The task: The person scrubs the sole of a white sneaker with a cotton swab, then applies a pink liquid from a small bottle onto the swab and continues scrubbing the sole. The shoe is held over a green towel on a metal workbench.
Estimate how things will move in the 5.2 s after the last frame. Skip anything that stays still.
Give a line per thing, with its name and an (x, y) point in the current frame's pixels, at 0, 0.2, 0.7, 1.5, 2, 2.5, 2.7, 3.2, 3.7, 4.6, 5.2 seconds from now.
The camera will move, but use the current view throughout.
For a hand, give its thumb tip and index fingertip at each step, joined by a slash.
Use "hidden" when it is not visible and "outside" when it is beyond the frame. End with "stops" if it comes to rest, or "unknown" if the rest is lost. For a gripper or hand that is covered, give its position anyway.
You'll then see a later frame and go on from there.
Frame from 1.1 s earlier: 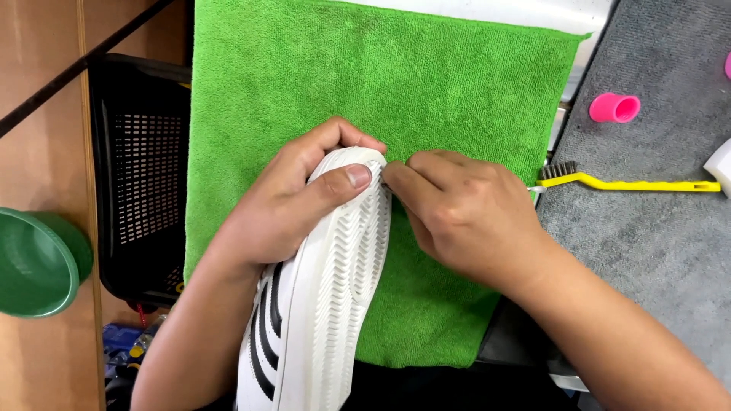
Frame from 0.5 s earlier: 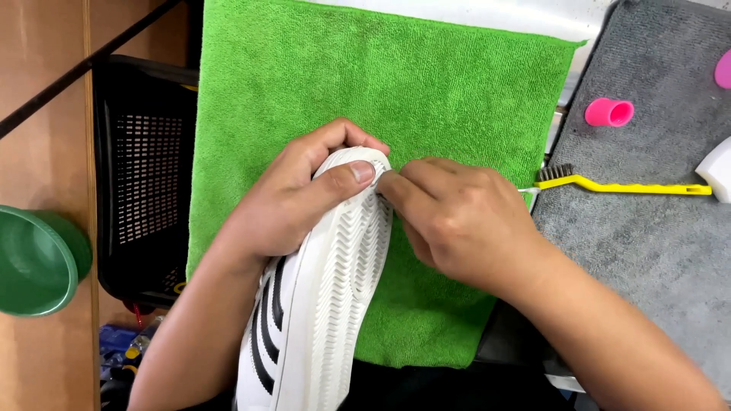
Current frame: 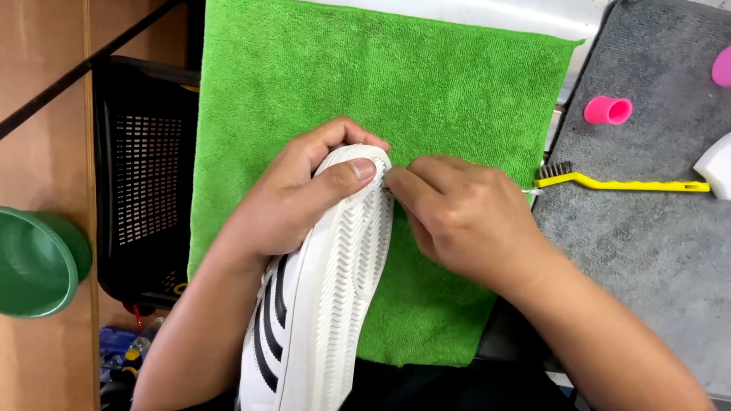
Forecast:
white sneaker with black stripes: (322, 277) (320, 278) (319, 277) (322, 280) (325, 275) (321, 281) (323, 284) (335, 273) (334, 270) (338, 263) (340, 261)
cotton swab: (459, 187) (456, 190) (460, 190) (480, 205) (465, 206) (463, 203) (488, 198) (468, 203) (460, 197) (472, 192) (463, 191)
right hand: (409, 192)/(401, 186) (410, 196)/(398, 185) (414, 198)/(417, 199) (421, 203)/(425, 205) (415, 210)/(414, 209) (418, 212)/(422, 213) (433, 200)/(431, 196) (407, 198)/(409, 194) (403, 199)/(396, 190) (411, 189)/(407, 184) (408, 193)/(397, 181)

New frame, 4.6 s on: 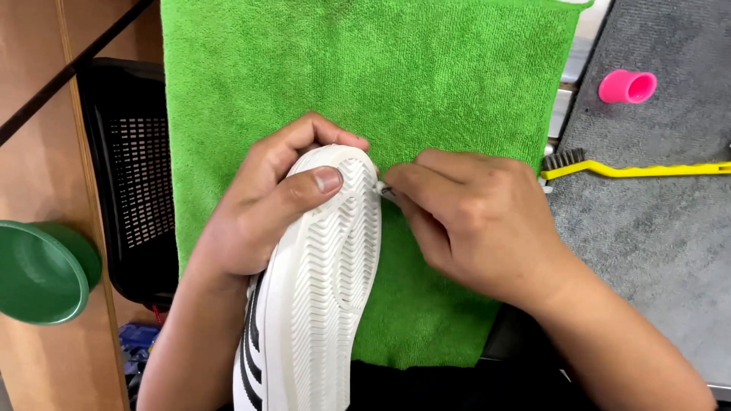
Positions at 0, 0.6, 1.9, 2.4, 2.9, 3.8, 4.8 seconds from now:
white sneaker with black stripes: (312, 277) (313, 276) (311, 278) (307, 285) (308, 287) (307, 297) hidden
cotton swab: (463, 188) (454, 186) (452, 200) (451, 206) (472, 211) (470, 213) (515, 80)
left hand: (333, 178)/(363, 152) (333, 177)/(360, 150) (334, 175)/(360, 150) (336, 175)/(362, 153) (336, 176)/(360, 152) (351, 177)/(365, 154) unknown
right hand: (394, 188)/(389, 183) (394, 192)/(380, 179) (389, 209)/(388, 201) (387, 214)/(378, 201) (406, 207)/(405, 202) (417, 219)/(416, 223) (447, 72)/(432, 62)

